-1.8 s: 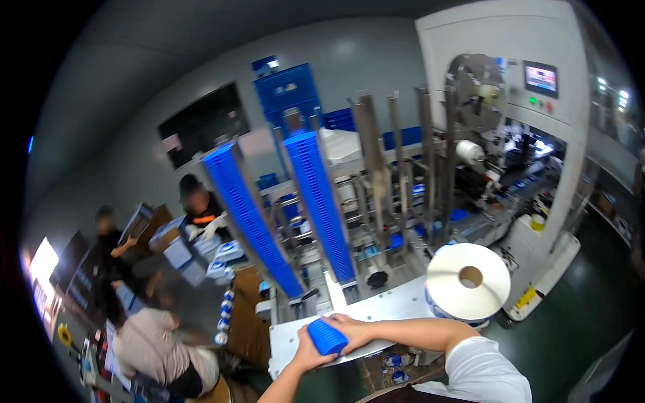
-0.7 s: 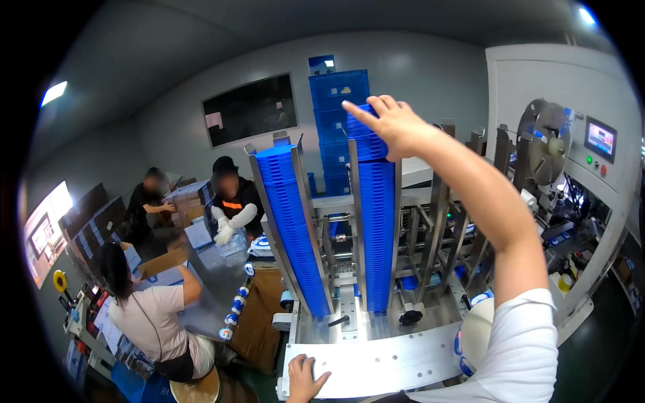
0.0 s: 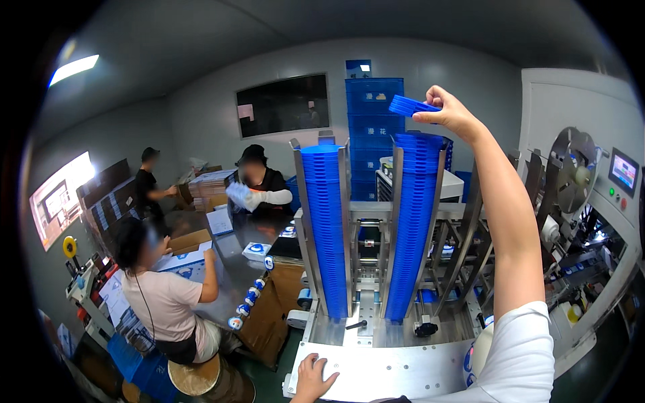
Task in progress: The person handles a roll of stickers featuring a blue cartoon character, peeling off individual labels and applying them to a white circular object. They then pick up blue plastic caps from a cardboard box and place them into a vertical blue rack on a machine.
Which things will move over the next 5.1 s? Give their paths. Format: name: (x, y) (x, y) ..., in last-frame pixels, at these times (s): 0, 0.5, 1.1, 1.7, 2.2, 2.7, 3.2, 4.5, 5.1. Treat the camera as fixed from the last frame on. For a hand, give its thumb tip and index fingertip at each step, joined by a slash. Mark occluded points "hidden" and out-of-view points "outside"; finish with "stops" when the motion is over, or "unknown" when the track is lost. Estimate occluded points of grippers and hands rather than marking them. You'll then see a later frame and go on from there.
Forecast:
thin stack of blue plastic caps: (413, 107) (315, 142) (319, 144) (319, 144) (319, 144) hidden hidden hidden hidden
left hand: (338, 377)/(325, 364) (337, 374)/(327, 362) (335, 374)/(327, 363) (326, 372)/(319, 361) (324, 363)/(320, 355) outside outside outside outside
right hand: (407, 118)/(422, 103) (313, 156)/(328, 132) (327, 202)/(341, 155) (368, 323)/(386, 293) outside outside unknown

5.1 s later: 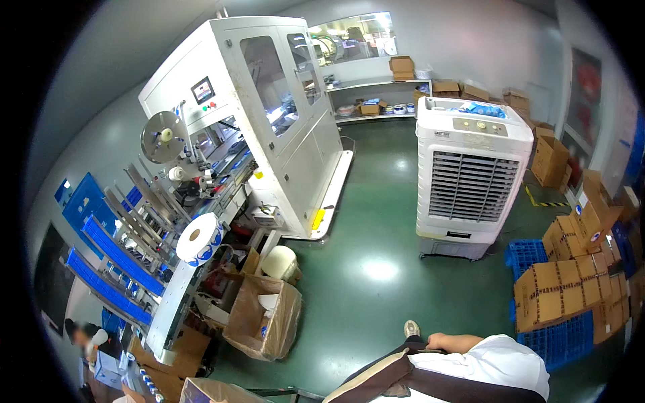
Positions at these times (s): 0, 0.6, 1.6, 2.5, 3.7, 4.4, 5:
right hand: (423, 351)/(426, 345) (421, 350)/(423, 346) (420, 351)/(423, 345) (415, 349)/(420, 345) outside outside outside

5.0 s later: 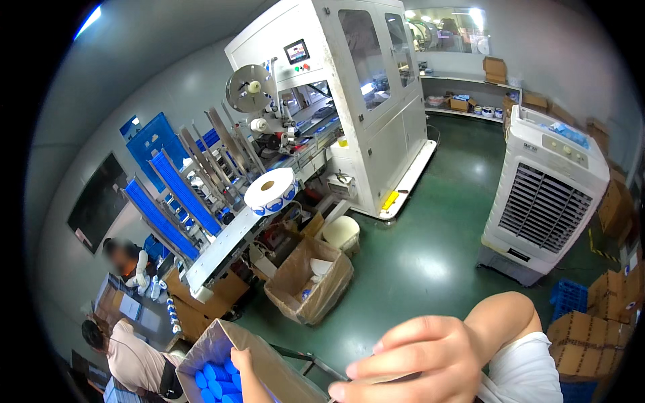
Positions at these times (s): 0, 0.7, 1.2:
right hand: outside outside/(380, 402) (353, 394)/(348, 393)

